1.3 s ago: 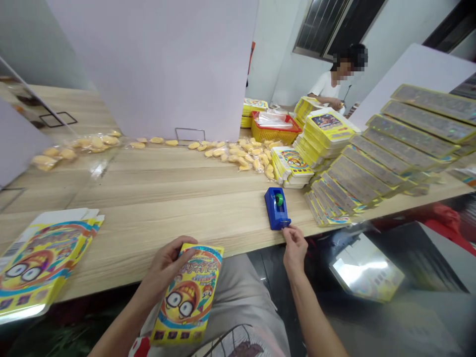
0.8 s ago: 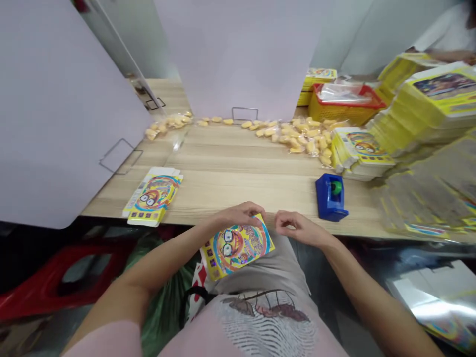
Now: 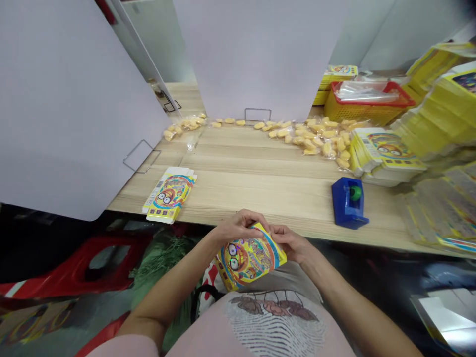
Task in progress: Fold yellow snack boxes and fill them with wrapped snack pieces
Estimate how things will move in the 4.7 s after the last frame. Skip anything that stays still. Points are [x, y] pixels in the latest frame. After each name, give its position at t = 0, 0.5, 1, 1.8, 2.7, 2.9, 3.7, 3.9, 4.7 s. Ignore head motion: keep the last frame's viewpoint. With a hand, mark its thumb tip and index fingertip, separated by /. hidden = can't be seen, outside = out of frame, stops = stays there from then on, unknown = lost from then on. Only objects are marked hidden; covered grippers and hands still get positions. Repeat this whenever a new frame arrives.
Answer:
yellow cartoon snack box: [250, 257] [272, 194] [275, 192] stops
yellow cartoon snack box: [171, 193] [171, 193] [170, 191] [241, 216] [258, 247] [259, 254] [258, 263] stops
left hand: [264, 235]/[266, 232] [195, 190]/[172, 176] [184, 196]/[160, 179] [254, 232]/[243, 204] [254, 245]/[244, 215] [250, 237]/[252, 228] [250, 234]/[253, 230] [250, 230]/[249, 234] [251, 239]/[253, 239]
right hand: [271, 234]/[276, 239] [281, 212]/[279, 194] [260, 219]/[259, 210] [258, 212]/[260, 208] [272, 240]/[281, 210] [278, 239]/[273, 229] [270, 237]/[270, 229] [269, 231]/[273, 232] [274, 239]/[273, 242]

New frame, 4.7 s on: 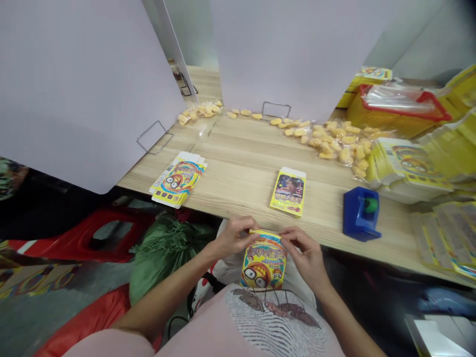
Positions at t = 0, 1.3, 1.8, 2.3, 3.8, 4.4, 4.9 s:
yellow cartoon snack box: [264, 260] [257, 236] [256, 248] [250, 254] [262, 183] stops
yellow cartoon snack box: [179, 179] [179, 179] [179, 179] [179, 179] [236, 187] [273, 255] [269, 263]
left hand: [261, 235]/[262, 236] [281, 211]/[281, 208] [291, 233]/[294, 231] [272, 244]/[279, 238] [232, 212]/[213, 173] [269, 247]/[268, 225] [264, 236]/[267, 230]
right hand: [284, 239]/[282, 242] [371, 239]/[364, 242] [290, 237]/[299, 243] [276, 251]/[274, 245] [238, 208]/[237, 196] [293, 256]/[295, 227] [290, 242]/[284, 236]

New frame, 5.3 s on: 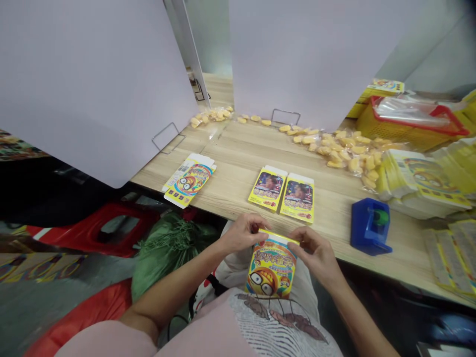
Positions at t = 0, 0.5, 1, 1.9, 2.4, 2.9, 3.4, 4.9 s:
yellow cartoon snack box: [271, 266] [271, 269] [272, 264] [278, 263] [274, 269] [277, 270] [278, 274] hidden
left hand: [271, 237]/[272, 234] [272, 240]/[270, 241] [274, 235]/[269, 235] [278, 236]/[273, 236] [279, 241]/[273, 237] [281, 243]/[276, 239] [282, 248]/[279, 245] [272, 251]/[259, 197]
right hand: [289, 242]/[290, 241] [291, 248]/[290, 247] [330, 243]/[329, 237] unknown

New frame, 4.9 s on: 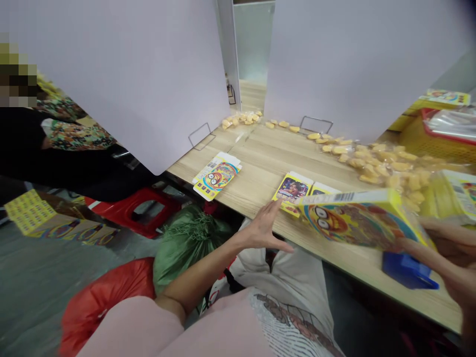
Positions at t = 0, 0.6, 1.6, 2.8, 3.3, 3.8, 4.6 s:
left hand: [294, 254]/[285, 199] [274, 231]/[261, 239] [266, 219]/[269, 223] [265, 223]/[264, 231] [269, 226]/[267, 229] [271, 225]/[265, 230] [272, 229]/[251, 227]

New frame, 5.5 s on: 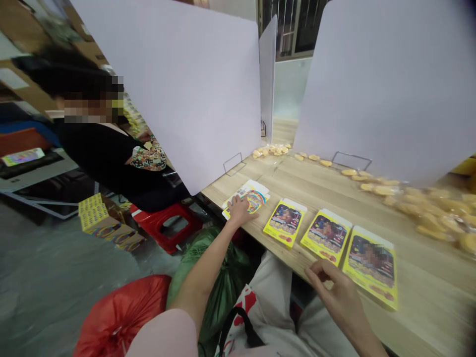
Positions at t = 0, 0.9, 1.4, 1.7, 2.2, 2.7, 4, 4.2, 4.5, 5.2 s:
yellow cartoon snack box: [248, 200] [288, 215] [333, 292] [345, 335] [350, 345] [358, 354] [359, 343] [354, 343] [356, 341] [320, 318]
left hand: [258, 214]/[247, 195] [289, 235]/[277, 198] [323, 265]/[322, 246] [334, 315]/[331, 280] [337, 303]/[341, 289] [343, 301]/[344, 302] [350, 292]/[351, 288] [347, 293]/[351, 290] [349, 292]/[351, 291] [358, 305]/[364, 308]
right hand: [309, 269]/[314, 281] [308, 253]/[307, 246] [354, 291]/[351, 272] [371, 339]/[374, 301] [384, 334]/[384, 313] [373, 319]/[372, 316] outside outside outside [355, 309]/[370, 325]

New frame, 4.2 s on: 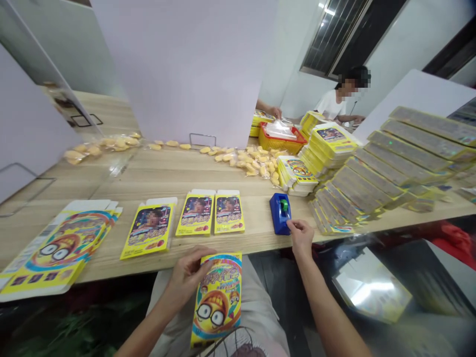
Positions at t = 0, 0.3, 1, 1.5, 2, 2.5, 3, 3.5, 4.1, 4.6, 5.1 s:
yellow cartoon snack box: [218, 298] [219, 296] [194, 308] [193, 310] [213, 250] [225, 216] [227, 211] stops
yellow cartoon snack box: [63, 248] [63, 248] [63, 248] [63, 248] [63, 248] [64, 246] [194, 272] [219, 302] [218, 312] [219, 311] [217, 307]
left hand: [213, 260]/[218, 254] [215, 258]/[217, 255] [220, 262]/[224, 261] [210, 272]/[216, 266] [105, 242]/[64, 231] [89, 244]/[46, 237] [184, 272]/[171, 248] [207, 279]/[210, 276] [211, 288]/[215, 279] [213, 274]/[214, 274] [211, 270]/[211, 262]
right hand: [289, 219]/[289, 222] [290, 233]/[289, 236] [221, 267]/[231, 267] [220, 263]/[223, 273] unknown

